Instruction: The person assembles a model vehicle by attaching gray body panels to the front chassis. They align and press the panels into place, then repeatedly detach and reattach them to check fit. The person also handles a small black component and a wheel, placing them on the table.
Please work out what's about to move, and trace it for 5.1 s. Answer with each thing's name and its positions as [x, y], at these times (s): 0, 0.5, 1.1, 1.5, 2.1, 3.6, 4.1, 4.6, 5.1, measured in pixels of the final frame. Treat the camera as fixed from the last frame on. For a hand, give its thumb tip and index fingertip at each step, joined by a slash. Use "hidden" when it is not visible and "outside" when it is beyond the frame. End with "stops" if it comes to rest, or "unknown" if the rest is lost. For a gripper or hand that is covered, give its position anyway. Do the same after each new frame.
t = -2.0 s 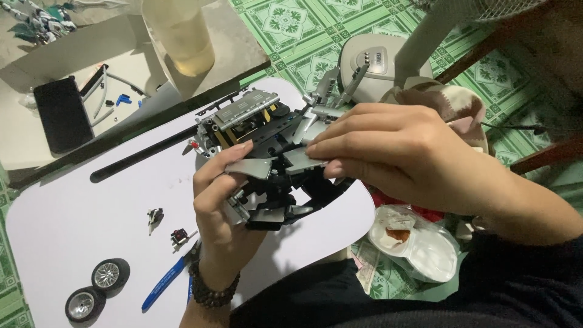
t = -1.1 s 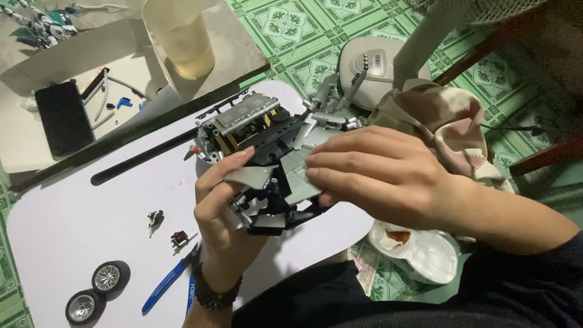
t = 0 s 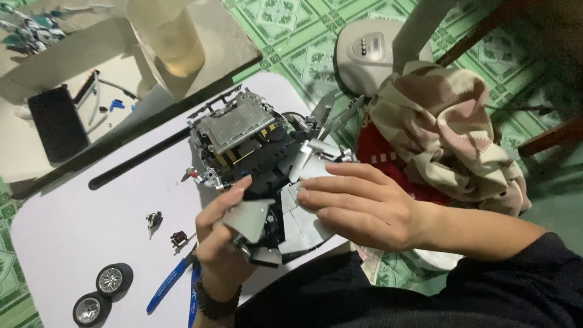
silver and black brick model car: [261, 166] [266, 172] [271, 170] [269, 171] [261, 156] [246, 148] [238, 150] [236, 158] [235, 151]
gray tapered hood panel assembly: [301, 223] [312, 247] [318, 245] [319, 248] [311, 223] [272, 194] [280, 207] [302, 220] [319, 217]
left hand: [274, 224]/[231, 227] [274, 249]/[250, 252] [269, 250]/[255, 252] [257, 262]/[258, 241] [270, 217]/[228, 222] [225, 180]/[199, 176] [249, 197]/[200, 203] [268, 209]/[254, 211] [235, 230]/[236, 204]
right hand: [313, 226]/[312, 215] [324, 249]/[323, 246] [330, 240]/[330, 242] [333, 241]/[332, 246] [312, 216]/[309, 212] [268, 190]/[263, 179] [269, 200]/[267, 191] [297, 203]/[283, 197] [308, 199]/[304, 196]

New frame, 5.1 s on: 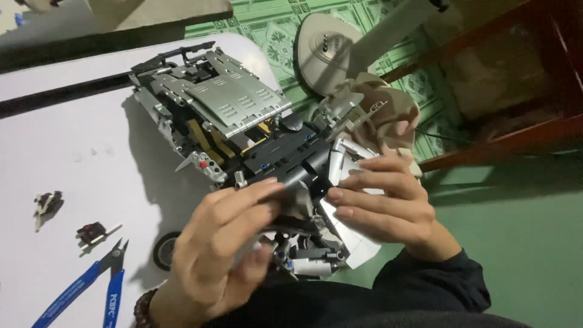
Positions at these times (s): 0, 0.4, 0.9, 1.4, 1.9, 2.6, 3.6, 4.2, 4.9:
silver and black brick model car: [260, 141] [251, 136] [242, 139] [237, 140] [241, 143] [249, 146] [250, 135] [244, 135] [242, 130]
gray tapered hood panel assembly: [353, 235] [352, 240] [351, 246] [349, 247] [351, 246] [353, 249] [358, 243] [361, 250] [361, 243]
left hand: [270, 252]/[270, 216] [271, 234]/[266, 220] [258, 245]/[261, 231] [260, 237]/[262, 219] [285, 251]/[280, 230] [290, 273]/[289, 236] [334, 227]/[338, 170] [339, 233]/[352, 175] [317, 230]/[306, 150]
right hand: [335, 212]/[338, 210] [331, 214]/[336, 216] [336, 219]/[338, 222] [333, 213]/[338, 220] [333, 217]/[336, 214] [334, 216]/[337, 212] [335, 214]/[347, 210] [360, 219]/[362, 213] [355, 216]/[359, 203]

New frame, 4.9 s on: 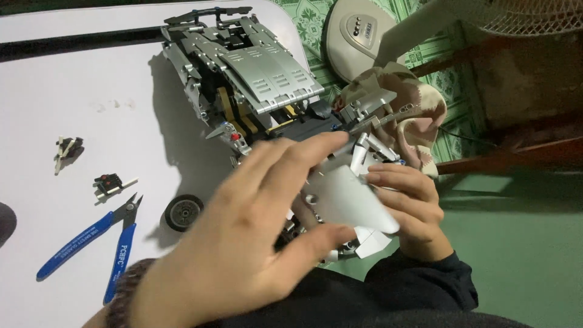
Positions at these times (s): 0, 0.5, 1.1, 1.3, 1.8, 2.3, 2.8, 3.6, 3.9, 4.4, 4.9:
silver and black brick model car: [278, 114] [284, 123] [277, 129] [278, 132] [288, 123] [317, 103] [300, 109] [296, 106] [298, 106] [301, 110] [304, 112]
gray tapered hood panel assembly: [372, 241] [353, 240] [326, 248] [325, 246] [339, 240] [394, 205] [396, 214] [389, 217] [389, 218] [383, 225] [379, 223]
left hand: [348, 227]/[344, 146] [312, 254]/[323, 180] [301, 256]/[300, 197] [299, 260]/[303, 199] [302, 245]/[323, 192] [353, 215]/[370, 167] [344, 207]/[359, 168] [340, 184]/[356, 170] [326, 198]/[358, 176] [326, 202]/[348, 177] [336, 201]/[354, 187]
right hand: [371, 214]/[376, 202] [346, 216]/[347, 211] [331, 230]/[324, 224] [329, 224]/[324, 222] [342, 220]/[334, 212] [392, 181]/[387, 175] [380, 183]/[390, 184] [379, 187]/[385, 187] [381, 187]/[381, 187] [370, 196]/[374, 192] [365, 195]/[371, 193]

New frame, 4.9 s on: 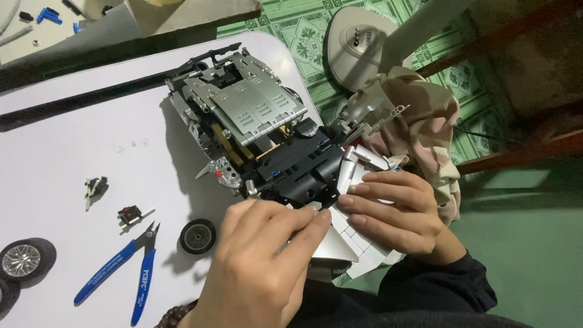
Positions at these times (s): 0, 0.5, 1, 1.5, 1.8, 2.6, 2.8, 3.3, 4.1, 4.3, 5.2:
silver and black brick model car: [271, 144] [265, 147] [245, 166] [243, 163] [242, 162] [244, 162] [244, 161] [238, 163] stops
gray tapered hood panel assembly: [364, 248] [329, 262] [287, 259] [285, 253] [285, 253] [289, 249] [289, 246] [283, 239] [277, 237] stops
left hand: [309, 230]/[326, 214] [314, 274]/[316, 235] [255, 243]/[265, 227] [268, 240]/[254, 226] [261, 239]/[261, 228] [266, 243]/[263, 226] [267, 243]/[260, 225] [259, 240]/[257, 221] [250, 228]/[256, 217] [246, 229]/[257, 215] [244, 232]/[259, 218]
right hand: [350, 218]/[352, 216] [329, 242]/[327, 236] [291, 256]/[287, 249] [296, 257]/[287, 243] [299, 264]/[285, 243] [305, 257]/[290, 241] [298, 239]/[296, 236] [287, 218]/[295, 207] [282, 238]/[280, 229] [283, 231]/[279, 231] [284, 229]/[276, 230]

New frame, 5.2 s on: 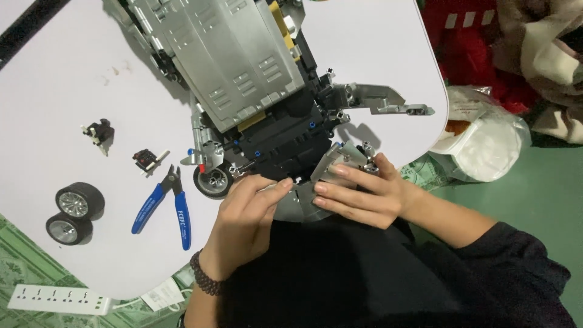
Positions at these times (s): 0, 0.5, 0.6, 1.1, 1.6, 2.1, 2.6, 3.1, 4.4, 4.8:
gray tapered hood panel assembly: [309, 204] [308, 202] [308, 203] [311, 202] [319, 202] [315, 208] [319, 208] [323, 210] [371, 190] [345, 223]
left hand: [272, 199]/[290, 181] [272, 199]/[293, 181] [273, 196]/[293, 183] [281, 206]/[294, 177] [283, 210]/[277, 173] [269, 208]/[256, 165] [266, 209]/[259, 169] [266, 204]/[259, 166] [276, 209]/[275, 179] [273, 211]/[270, 177]
right hand: [325, 193]/[314, 196] [325, 192]/[315, 195] [324, 192]/[316, 194] [324, 193]/[313, 198] [345, 222]/[339, 205] [324, 207]/[312, 222] [333, 210]/[324, 219] [335, 216]/[329, 221] [393, 195]/[393, 181] [357, 237]/[353, 244]

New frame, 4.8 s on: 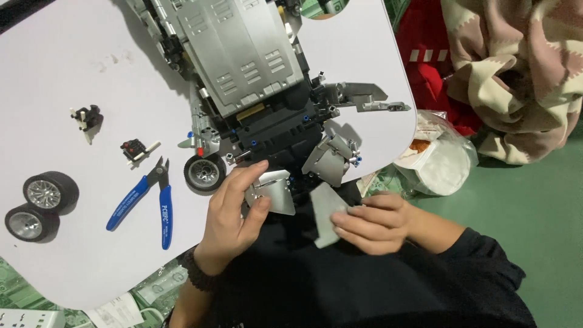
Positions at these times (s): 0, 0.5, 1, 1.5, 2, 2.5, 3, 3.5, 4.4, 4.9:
silver and black brick model car: [257, 93] [257, 93] [257, 93] [257, 93] [257, 93] [257, 93] [257, 93] [263, 91] [277, 83] [272, 81]
gray tapered hood panel assembly: [330, 213] [363, 214] [428, 204] [397, 208] [327, 197] [322, 201] [315, 190] [325, 192] [346, 201] [338, 203]
left hand: [264, 196]/[263, 163] [300, 212]/[274, 185] [296, 188]/[313, 211] [316, 186]/[318, 196] [261, 202]/[239, 174] [270, 198]/[267, 173] [263, 196]/[267, 173] [293, 201]/[273, 170] [314, 203]/[294, 179] [309, 208]/[288, 183]
right hand: [341, 226]/[337, 232] [387, 230]/[385, 225] [460, 233]/[456, 219] [421, 219]/[424, 211] [338, 204]/[334, 208] [335, 208]/[331, 211] [332, 203]/[323, 198] [331, 193]/[389, 112] [367, 180]/[392, 125] [350, 208]/[346, 174]

